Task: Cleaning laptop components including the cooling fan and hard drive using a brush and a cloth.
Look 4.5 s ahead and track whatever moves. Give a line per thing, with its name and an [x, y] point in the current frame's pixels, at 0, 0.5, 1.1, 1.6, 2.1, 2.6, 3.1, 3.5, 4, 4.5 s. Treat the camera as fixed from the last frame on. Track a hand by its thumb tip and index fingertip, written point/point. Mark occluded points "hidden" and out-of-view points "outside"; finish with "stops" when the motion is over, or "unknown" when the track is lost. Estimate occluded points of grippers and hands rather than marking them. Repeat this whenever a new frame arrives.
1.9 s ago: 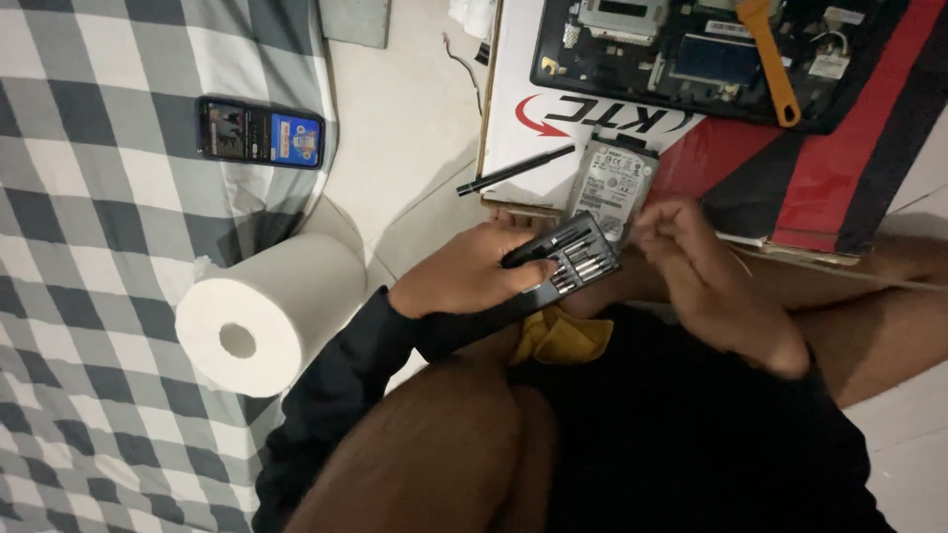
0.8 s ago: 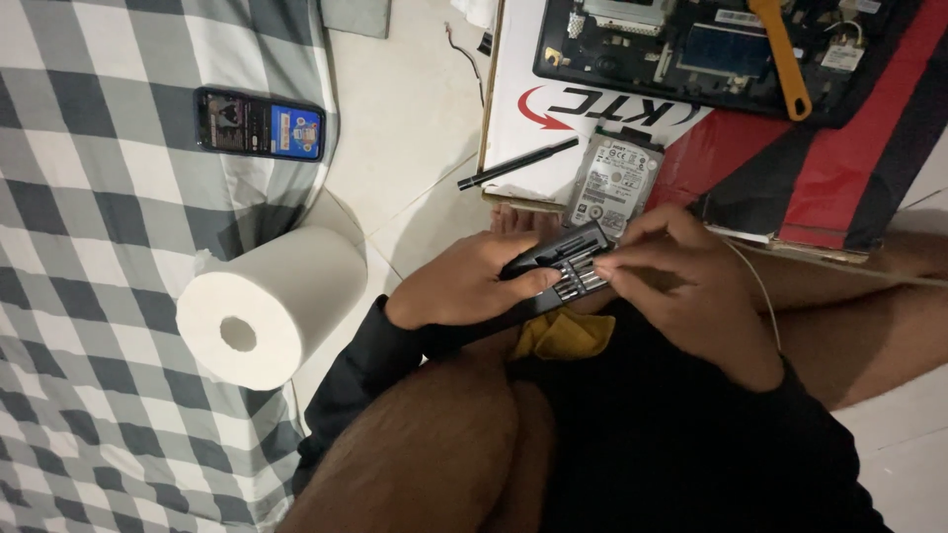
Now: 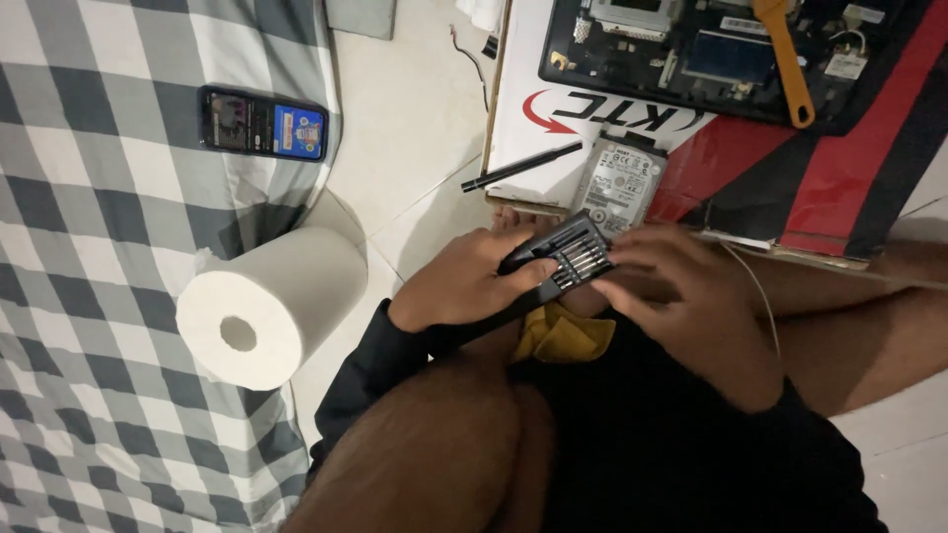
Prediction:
black screwdriver bit case: [533, 277] [534, 270] [522, 275] [520, 280] [504, 304] [467, 272] [515, 273] [523, 260] [515, 273] [515, 273]
black precision screwdriver: [521, 166] [521, 166] [521, 166] [521, 166] [521, 166] [521, 166] [521, 166] [521, 166] [518, 170] [522, 212]
small metal screwdriver bit: hidden hidden hidden [613, 270] [567, 298] [639, 248] [627, 237] [620, 238] [612, 226] [614, 230]
left hand: [544, 268]/[539, 269] [542, 258]/[541, 254] [548, 250]/[524, 266] [561, 258]/[539, 249] [540, 269]/[526, 252] [494, 247]/[486, 239] [576, 282]/[566, 250] [591, 288]/[605, 266] [543, 192]/[538, 157] [534, 217]/[535, 200]
right hand: [604, 292]/[615, 254] [595, 276]/[596, 256] [579, 262]/[593, 240] [630, 255]/[612, 267] [574, 282]/[557, 284] [654, 234]/[645, 242] [631, 236]/[621, 230] [615, 244]/[626, 233] [624, 236]/[618, 219] [616, 245]/[616, 230]

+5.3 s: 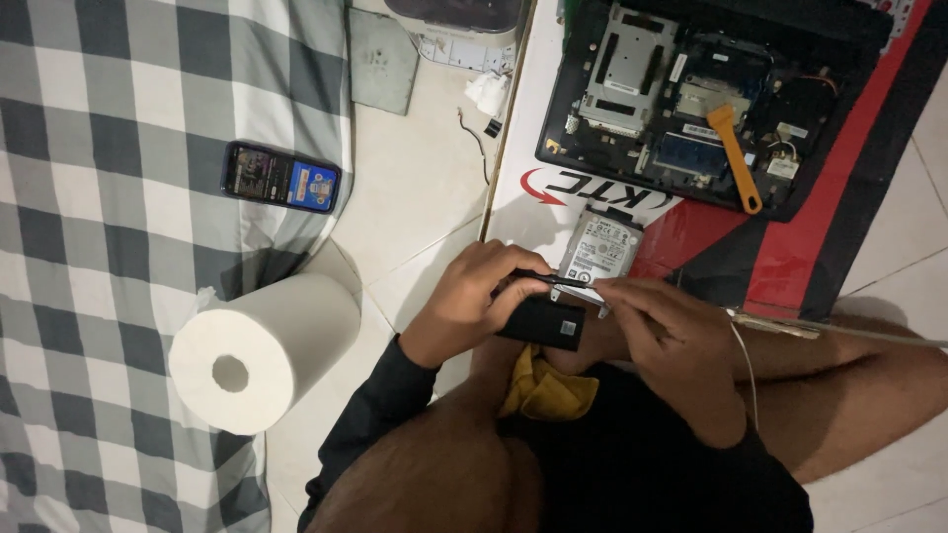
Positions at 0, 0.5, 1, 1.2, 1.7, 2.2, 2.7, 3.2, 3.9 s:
black precision screwdriver: [533, 277] [534, 281] [605, 307] [639, 305] [590, 325] [598, 330] [675, 342] [648, 350] [648, 345]
small metal screwdriver bit: [594, 286] [587, 296] hidden hidden hidden hidden [569, 290] [556, 278] [557, 279]
left hand: [546, 285]/[550, 267] [545, 287]/[556, 272] [574, 309]/[580, 299] [514, 135]/[531, 141] [487, 9]/[474, 13] [485, 45]/[488, 41] [526, 254]/[530, 255] [536, 269]/[543, 265] [539, 276]/[547, 271]
right hand: [610, 296]/[602, 287] [615, 300]/[595, 292] [590, 315]/[598, 299] [635, 307]/[642, 296] [623, 353]/[610, 319] [605, 376]/[596, 376] [618, 331]/[623, 313] [594, 325]/[605, 307] [595, 325]/[605, 307]

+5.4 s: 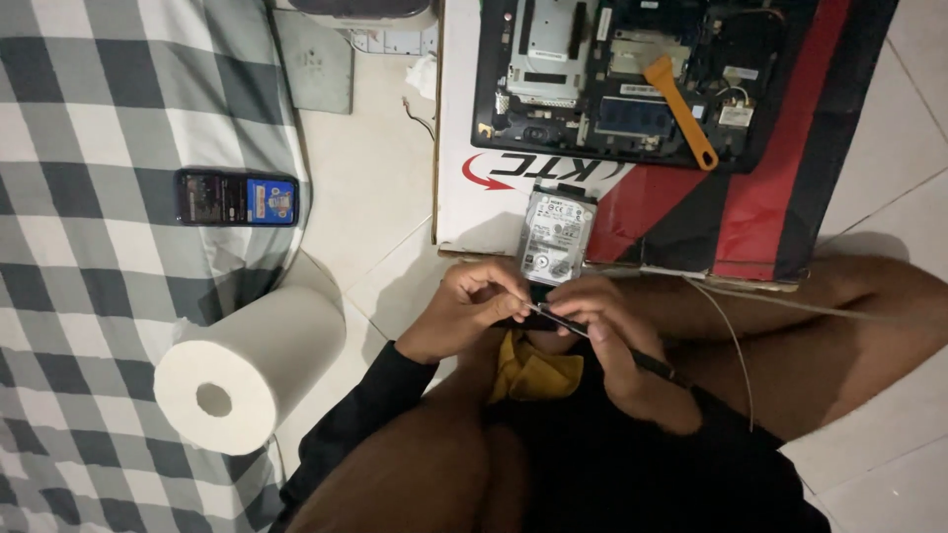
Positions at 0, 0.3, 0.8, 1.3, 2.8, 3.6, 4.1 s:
black precision screwdriver: [615, 345] [591, 371] [605, 361] [639, 349] [611, 253] stops
small metal screwdriver bit: [535, 308] [528, 320] [536, 313] [548, 319] [557, 259] stops
left hand: [522, 299]/[528, 296] [523, 314]/[516, 312] [529, 314]/[528, 311] [534, 321]/[529, 300] [550, 259]/[553, 249] [545, 266]/[556, 247] [548, 268]/[553, 249]
right hand: [594, 315]/[554, 302] [592, 353]/[535, 342] [586, 339]/[568, 341] [589, 316]/[591, 344] [575, 260]/[564, 261] [577, 253]/[566, 253] [581, 246]/[566, 249]

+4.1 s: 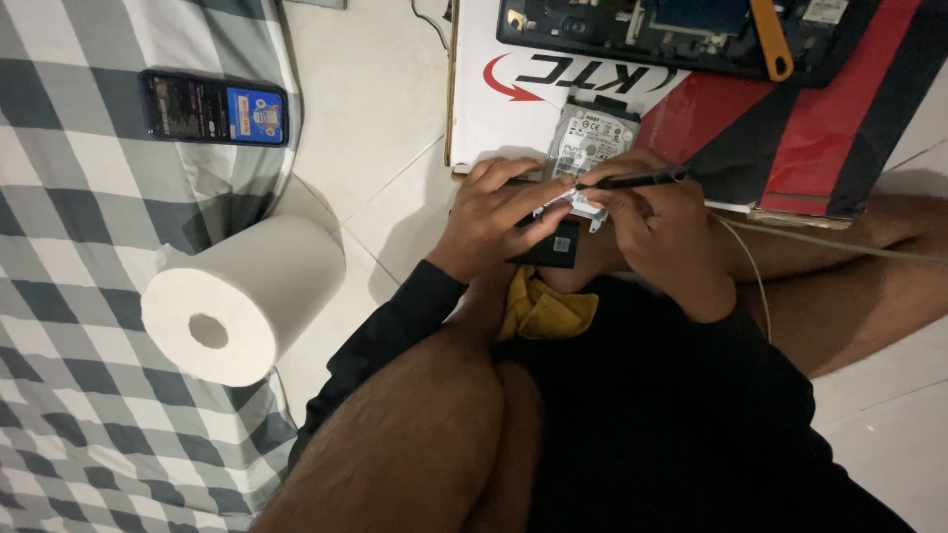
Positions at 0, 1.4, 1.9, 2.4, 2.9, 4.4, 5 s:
black precision screwdriver: [637, 179] [628, 173] [625, 175] [618, 174] [601, 181] hidden hidden
left hand: [562, 202]/[571, 178] [555, 205]/[558, 184] [562, 204]/[570, 193] [561, 204]/[562, 185] [555, 173]/[563, 139] [596, 215]/[622, 208] [576, 213]/[621, 220]
right hand: [608, 172]/[589, 176] [583, 178]/[580, 173] [585, 177]/[580, 180] [584, 174]/[577, 181] [580, 178]/[569, 183] [583, 197]/[594, 173] [614, 214]/[584, 186]

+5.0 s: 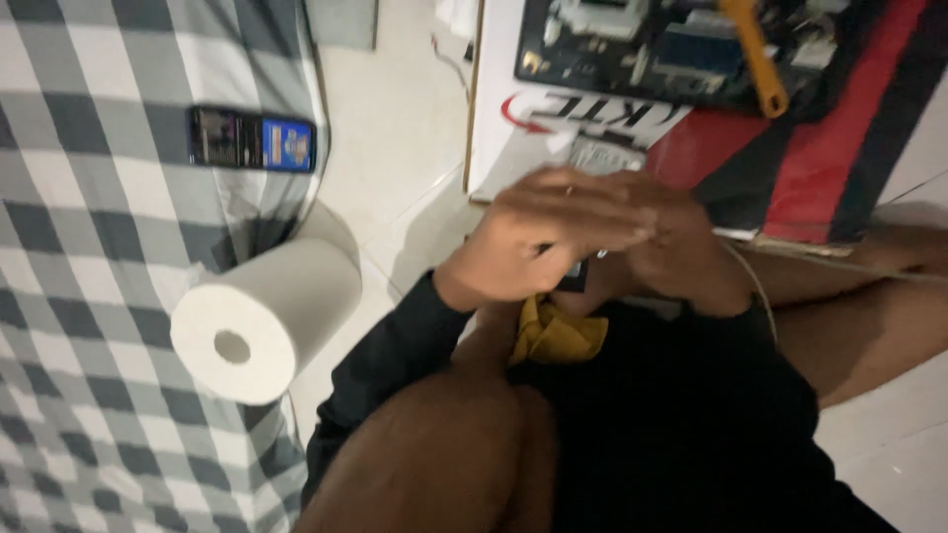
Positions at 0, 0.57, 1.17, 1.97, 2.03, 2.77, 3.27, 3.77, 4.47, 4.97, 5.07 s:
black precision screwdriver: hidden hidden hidden hidden hidden hidden hidden [627, 217] [627, 229] [651, 229] [653, 224]
laptop hard drive in metal caddy: [604, 158] [604, 158] [604, 158] [604, 158] [604, 158] [604, 158] [604, 158] [587, 206] [570, 192] [546, 222] [538, 219]
left hand: [590, 233]/[632, 240] [594, 231]/[634, 244] [605, 258]/[630, 267] [596, 245]/[636, 264] [597, 245]/[636, 262] [598, 242]/[639, 263] [595, 241]/[632, 262] [589, 253]/[597, 179] [591, 255]/[558, 134] [571, 277]/[587, 262] [564, 281]/[599, 235]
right hand: [625, 234]/[597, 207] [591, 230]/[593, 213] [600, 250]/[573, 203] [611, 231]/[584, 215] [609, 231]/[578, 221] [602, 236]/[582, 226] [611, 230]/[590, 232] [625, 227]/[602, 212] [588, 237]/[597, 263] [584, 265]/[608, 276] [587, 262]/[577, 250]

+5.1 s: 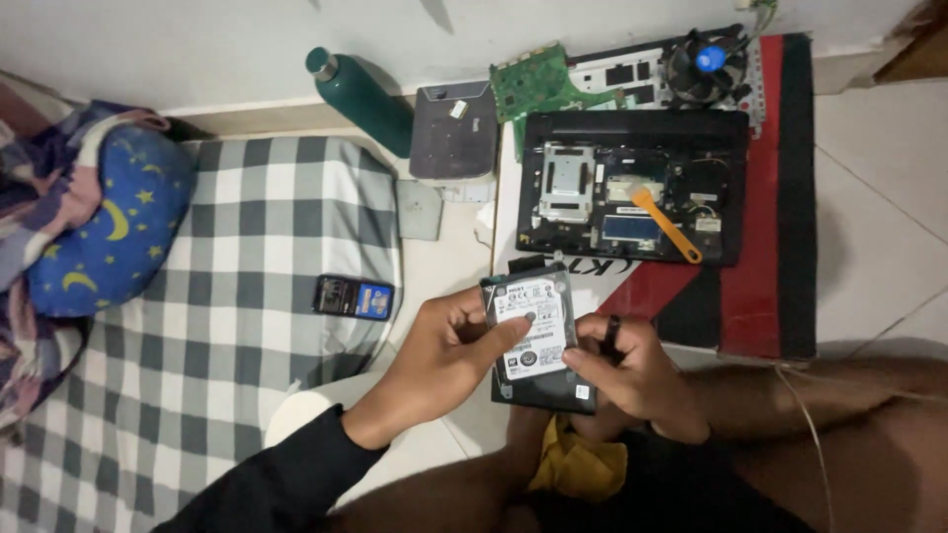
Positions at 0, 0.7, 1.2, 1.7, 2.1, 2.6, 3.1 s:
black precision screwdriver: [612, 336] [624, 331] [638, 346] [644, 341] [646, 380] [649, 430] [634, 283]
laptop hard drive in metal caddy: [532, 327] [547, 324] [557, 336] [563, 338] [567, 315] [568, 324] [520, 304]
left hand: [519, 331]/[538, 311] [537, 331]/[541, 332] [564, 342]/[566, 349] [552, 338]/[571, 357] [543, 322]/[567, 288] [533, 349]/[555, 335] [492, 317]/[512, 276]
right hand: [571, 361]/[565, 354] [578, 350]/[580, 359] [582, 362]/[595, 372] [588, 362]/[594, 368] [587, 353]/[611, 334] [571, 407]/[591, 365] [631, 299]/[622, 277]

